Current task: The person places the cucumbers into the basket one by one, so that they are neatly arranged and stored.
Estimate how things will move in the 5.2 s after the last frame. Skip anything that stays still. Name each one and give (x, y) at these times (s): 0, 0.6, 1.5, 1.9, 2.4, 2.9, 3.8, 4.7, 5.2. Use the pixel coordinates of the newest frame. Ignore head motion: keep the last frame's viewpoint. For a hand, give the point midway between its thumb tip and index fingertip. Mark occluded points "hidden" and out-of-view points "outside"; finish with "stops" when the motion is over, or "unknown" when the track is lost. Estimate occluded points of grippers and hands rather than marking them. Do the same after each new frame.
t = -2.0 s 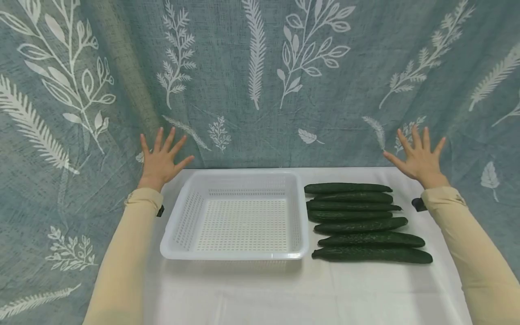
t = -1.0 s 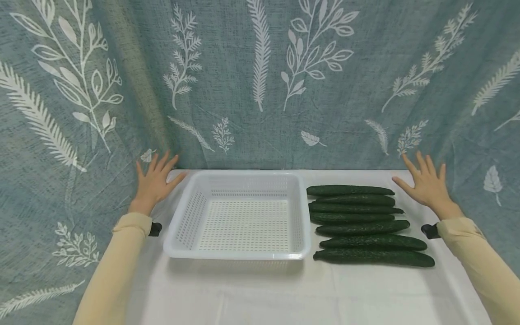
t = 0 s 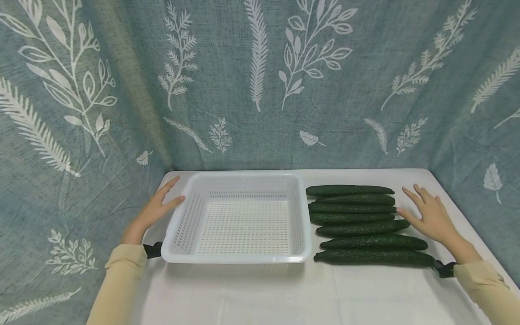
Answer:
long dark green cucumber: (375, 257) (375, 257) (375, 257) (375, 257) (375, 257) (375, 260) (374, 260) (378, 254) (384, 242)
left hand: (174, 186) (177, 197) stops
right hand: (386, 198) (384, 217) (383, 246) (385, 254) (382, 256) (381, 258) (377, 258) (386, 252) (393, 243)

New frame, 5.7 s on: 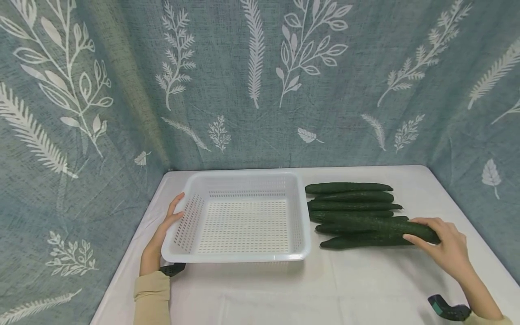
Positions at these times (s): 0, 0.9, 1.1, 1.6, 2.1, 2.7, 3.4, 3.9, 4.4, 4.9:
long dark green cucumber: (384, 226) (377, 208) (371, 201) (351, 201) (333, 203) (312, 202) (285, 192) (271, 182) (258, 178) (251, 177)
right hand: (393, 227) (386, 209) (382, 205) (365, 203) (348, 204) (324, 202) (298, 191) (285, 179) (271, 175) (260, 173)

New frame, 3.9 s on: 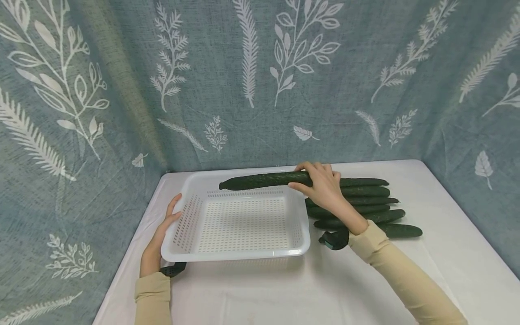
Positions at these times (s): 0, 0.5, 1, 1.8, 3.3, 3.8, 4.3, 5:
long dark green cucumber: (267, 180) (255, 176) (247, 175) (240, 178) (245, 187) stops
right hand: (281, 177) (267, 173) (256, 172) (244, 175) (246, 184) (247, 186) stops

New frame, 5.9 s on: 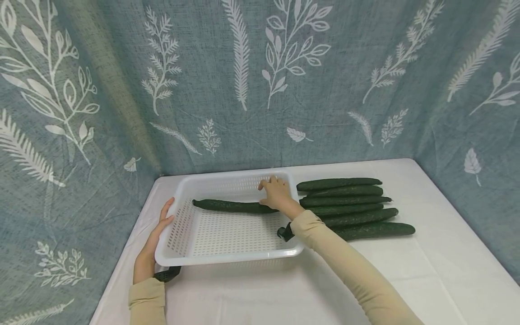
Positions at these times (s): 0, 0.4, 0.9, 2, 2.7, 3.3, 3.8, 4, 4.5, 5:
right hand: (249, 194) (247, 191) (245, 183) (252, 177) (265, 177) (276, 181) (292, 189) (298, 192) (312, 205) (326, 216)

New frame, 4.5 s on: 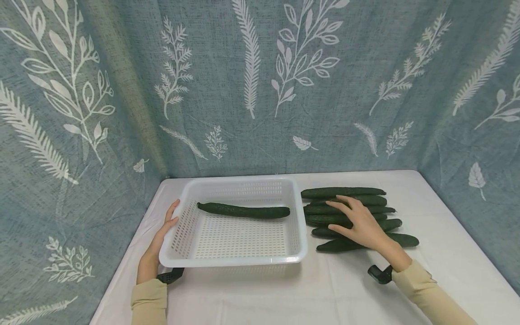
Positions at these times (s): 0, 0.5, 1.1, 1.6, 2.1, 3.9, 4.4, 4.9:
right hand: (317, 213) (330, 224) (342, 235) (346, 242) (346, 244) (346, 243) stops

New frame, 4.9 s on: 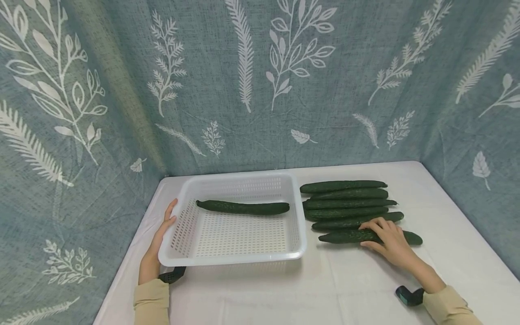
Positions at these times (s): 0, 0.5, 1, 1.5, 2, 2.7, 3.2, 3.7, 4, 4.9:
long dark green cucumber: (371, 235) (369, 232) (369, 226) (365, 221) (364, 213) (352, 200) (340, 196) (324, 191) (314, 190) (288, 192)
right hand: (347, 233) (345, 232) (345, 226) (341, 221) (339, 213) (328, 202) (315, 196) (301, 195) (291, 195) (265, 196)

